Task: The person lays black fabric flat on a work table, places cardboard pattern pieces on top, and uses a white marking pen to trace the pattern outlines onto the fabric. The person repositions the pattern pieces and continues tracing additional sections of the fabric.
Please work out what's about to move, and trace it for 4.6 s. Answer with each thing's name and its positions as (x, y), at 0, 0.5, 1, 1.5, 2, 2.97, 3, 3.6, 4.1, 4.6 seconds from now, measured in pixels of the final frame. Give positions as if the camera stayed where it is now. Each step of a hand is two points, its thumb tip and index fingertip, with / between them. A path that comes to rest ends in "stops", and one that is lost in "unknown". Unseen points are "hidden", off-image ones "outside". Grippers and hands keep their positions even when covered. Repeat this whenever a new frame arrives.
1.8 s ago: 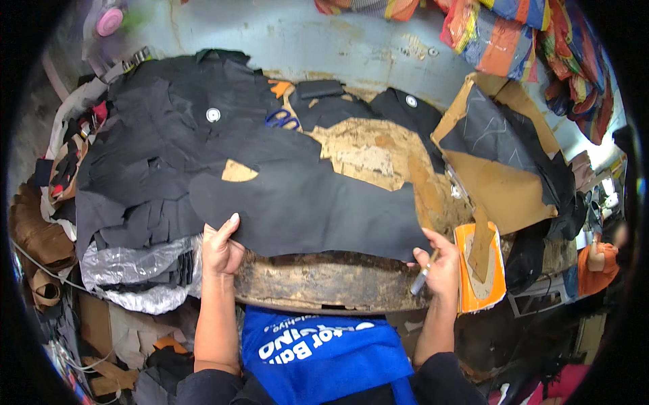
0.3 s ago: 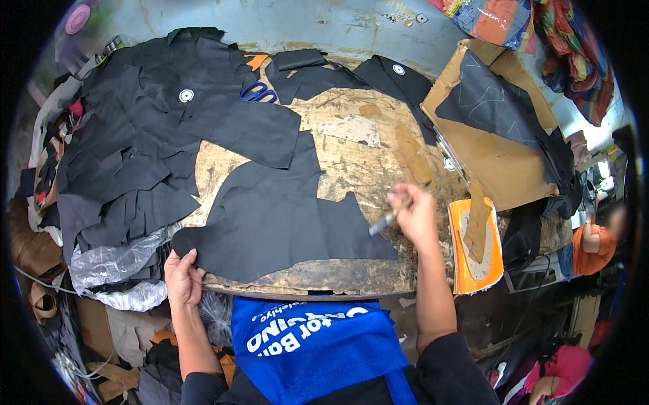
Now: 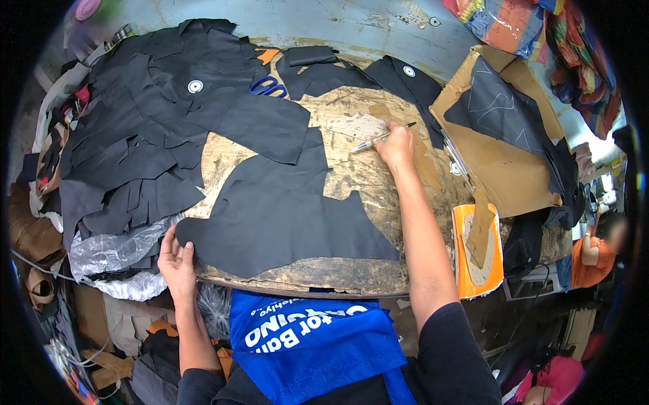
white marking pen: (379, 139) (377, 132) (397, 252) (378, 263) (375, 271) (386, 279) (386, 279) (390, 272) (383, 245) (447, 270)
pale speckled cardboard pattern: (358, 127) (356, 128) (357, 220) (350, 232) (349, 243) (357, 257) (357, 256) (357, 253) (354, 244) (354, 244)
notched black fabric piece with rounded end: (282, 218) (283, 216) (283, 215) (283, 215) (289, 227) (334, 81) (335, 81) (321, 68) stops
long black fabric strip: (309, 55) (309, 55) (309, 55) (309, 55) (309, 55) (309, 55) (309, 55) (274, 3) (307, 134) (311, 166)
rectangular black fabric piece: (262, 124) (262, 124) (267, 121) (268, 101) (274, 110) stops
left hand: (190, 243)/(176, 223) (320, 293)/(321, 269) (276, 160)/(263, 135) (286, 129)/(269, 119) (278, 205)/(266, 202) (295, 69)/(278, 67) (296, 69)/(278, 67) outside (195, 111)/(236, 88) (145, 144)/(187, 109)
right hand: (374, 138)/(387, 125) (376, 142)/(389, 135) (382, 243)/(397, 230) (365, 253)/(385, 236) (367, 261)/(382, 247) (373, 268)/(389, 256) (373, 267)/(388, 255) (376, 262)/(389, 253) (363, 246)/(357, 180) (398, 210)/(409, 182)

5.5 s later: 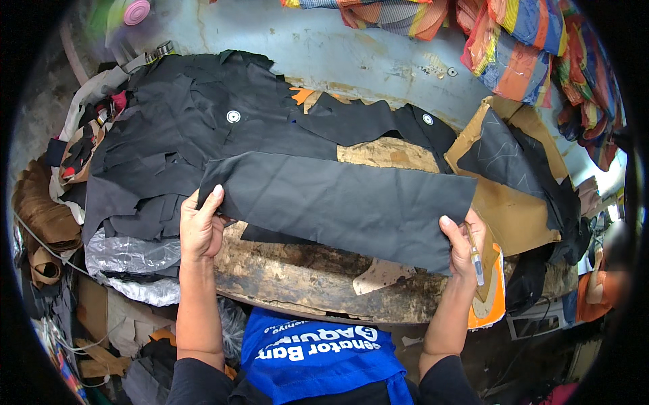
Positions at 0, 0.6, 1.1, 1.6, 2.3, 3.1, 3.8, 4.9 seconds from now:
white marking pen: (475, 258) (450, 163) (331, 158) (388, 182) (329, 195) (386, 256) (387, 256) (361, 271)
pale speckled cardboard pattern: (382, 275) (382, 275) (382, 275) (382, 275) (382, 275) (367, 259) (366, 258) (396, 261)
long black fabric strip: (340, 208) (317, 142) (333, 116) stops
rectangular black fabric piece: (294, 145) (292, 146) (290, 147) (315, 164) (312, 162) (313, 171) stops
curved triangular black fabric piece: (272, 236) (272, 236) (305, 216) (315, 199) (299, 191) stops
small black fabric scrap: hidden hidden hidden hidden (214, 143) (290, 231) hidden hidden
large tapered black fabric piece: hidden hidden hidden hidden hidden (145, 212) (131, 206) (246, 239)
narrow curled black fabric offcut: hidden hidden hidden hidden hidden hidden (210, 174) (184, 147)
left hand: (218, 187)/(225, 182) (214, 130)/(215, 126) (322, 228)/(314, 202) (304, 188)/(307, 185) (193, 138)/(196, 131) (268, 216)/(267, 190) (202, 169)/(197, 157) (196, 147)/(178, 112)
right hand: (442, 217)/(444, 200) (424, 146)/(417, 143) (334, 159)/(343, 154) (383, 185)/(394, 171) (316, 193)/(327, 174) (373, 253)/(382, 240) (375, 251)/(385, 238) (342, 267)/(354, 249)

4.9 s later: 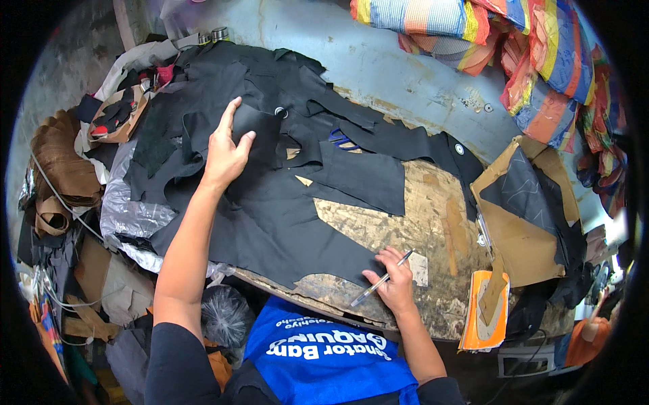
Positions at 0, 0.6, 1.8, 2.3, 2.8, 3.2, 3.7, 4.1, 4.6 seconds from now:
white marking pen: (382, 279) (421, 271) (412, 273) (446, 276) (418, 283) (455, 272) (409, 287) (404, 304) (410, 317)
pale speckled cardboard pattern: (415, 269) (415, 269) hidden hidden (410, 265) (455, 244) (370, 275) (373, 270) (381, 271)
large tapered black fabric piece: (279, 231) (316, 232) (286, 225) (313, 220) (292, 244) (304, 248) stops
narrow curled black fabric offcut: (238, 130) (199, 140) stops
left hand: (250, 133)/(238, 95) (273, 206)/(289, 188) (219, 187)/(219, 175) (237, 191)/(244, 181) (232, 212)/(236, 205) (241, 227)/(245, 219) (358, 321)/(368, 300) (373, 294)/(388, 272) (379, 309)/(393, 290)
right hand: (365, 273)/(379, 258) (417, 266)/(381, 224) (402, 255)/(402, 253) (435, 255)/(438, 251) (408, 284)/(426, 267) (456, 258)/(460, 257) (405, 272)/(407, 265) (403, 290)/(405, 284) (421, 291)/(423, 283)

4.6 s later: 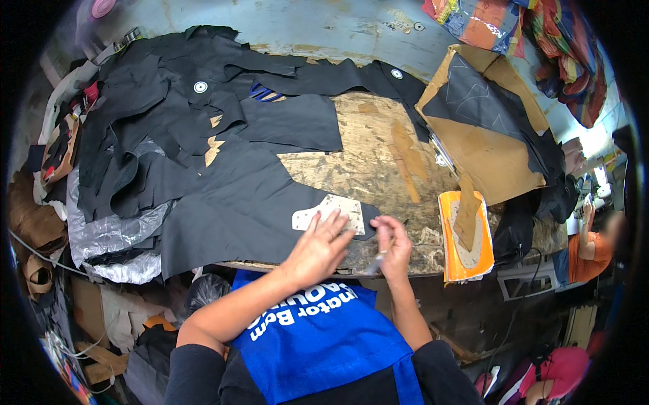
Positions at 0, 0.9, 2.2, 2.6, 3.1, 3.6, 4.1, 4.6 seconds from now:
white marking pen: (379, 258) (323, 201) (393, 187) (386, 227) (328, 226) (407, 221) (377, 206) (387, 222)
pale speckled cardboard pattern: (333, 215) (342, 214) (331, 215) (330, 215) (336, 214) (337, 216) (268, 192) (271, 194)
left hand: (343, 256)/(352, 233) (351, 290)/(349, 247) (346, 290)/(351, 242) (345, 286)/(350, 243) (293, 201)/(300, 188) (319, 231)/(316, 199) (271, 217)/(252, 219) (272, 217)/(257, 221)
right hand: (383, 227)/(384, 217) (299, 223)/(302, 220) (364, 190)/(365, 194) (366, 219)/(369, 219) (300, 230)/(302, 228) (381, 222)/(383, 225) (353, 201)/(352, 202) (357, 204)/(362, 193)

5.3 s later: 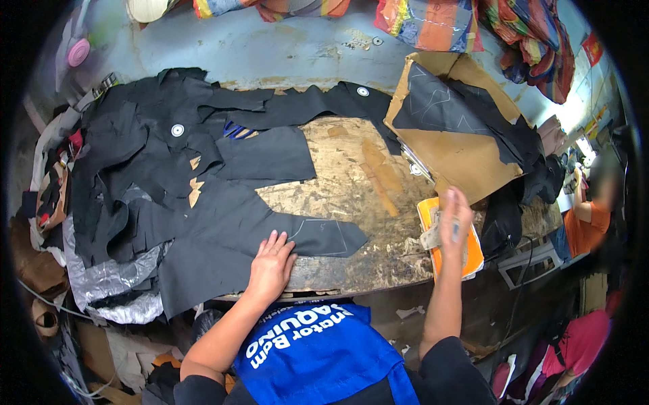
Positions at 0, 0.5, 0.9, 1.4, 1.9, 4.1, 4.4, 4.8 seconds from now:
white marking pen: (455, 229) (402, 178) (421, 176) (399, 209) (408, 221) (376, 229) (328, 219) (312, 217)
tan V-shaped cardboard pattern: (381, 167) (381, 167) (400, 150) (391, 160) (356, 171) (294, 227) (290, 224) (288, 222)
large tapered black fabric piece: (231, 238) (267, 235) (267, 241) (267, 231) (266, 220) (260, 231) stops
left hand: (295, 259)/(290, 243) (360, 274)/(351, 239) (235, 242)/(209, 228) (227, 205)/(220, 180) (299, 259)/(296, 227) (342, 268)/(330, 241) stops
right hand: (451, 194)/(449, 191) (391, 185)/(404, 173) (395, 169)/(401, 164) (396, 180)/(402, 182) (375, 195)/(378, 189) (339, 235)/(335, 232) (304, 243)/(308, 241) (295, 245)/(303, 244)

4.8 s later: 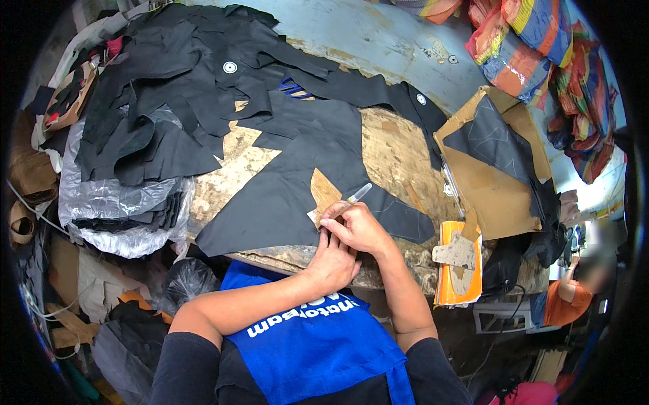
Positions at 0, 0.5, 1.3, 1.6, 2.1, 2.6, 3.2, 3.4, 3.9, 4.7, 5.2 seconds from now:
white marking pen: (349, 200) (343, 177) (350, 163) (374, 185) (388, 196) (392, 231) (360, 223) (363, 221) (390, 222) (316, 234) (305, 223)
tan V-shaped cardboard pattern: (324, 197) (322, 199) (322, 199) (325, 199) (327, 201) (331, 202) (327, 198) (326, 197) (331, 205) (259, 203) (261, 206)
left hand: (358, 263)/(353, 234) (358, 263)/(356, 232) (357, 263)/(355, 228) (357, 262)/(354, 229) (357, 262)/(353, 229) (331, 242)/(346, 201) (304, 231)/(334, 185) (306, 229)/(337, 187) (318, 233)/(344, 214) (276, 217)/(269, 189) (232, 229)/(222, 207)
right hand: (323, 223)/(329, 224) (321, 194)/(326, 197) (329, 166)/(333, 169) (349, 185)/(351, 189) (361, 196)/(362, 200) (357, 232)/(357, 235) (328, 228)/(329, 226) (335, 223)/(336, 222) (371, 228)/(373, 232) (305, 213)/(301, 200) (287, 219)/(295, 195)

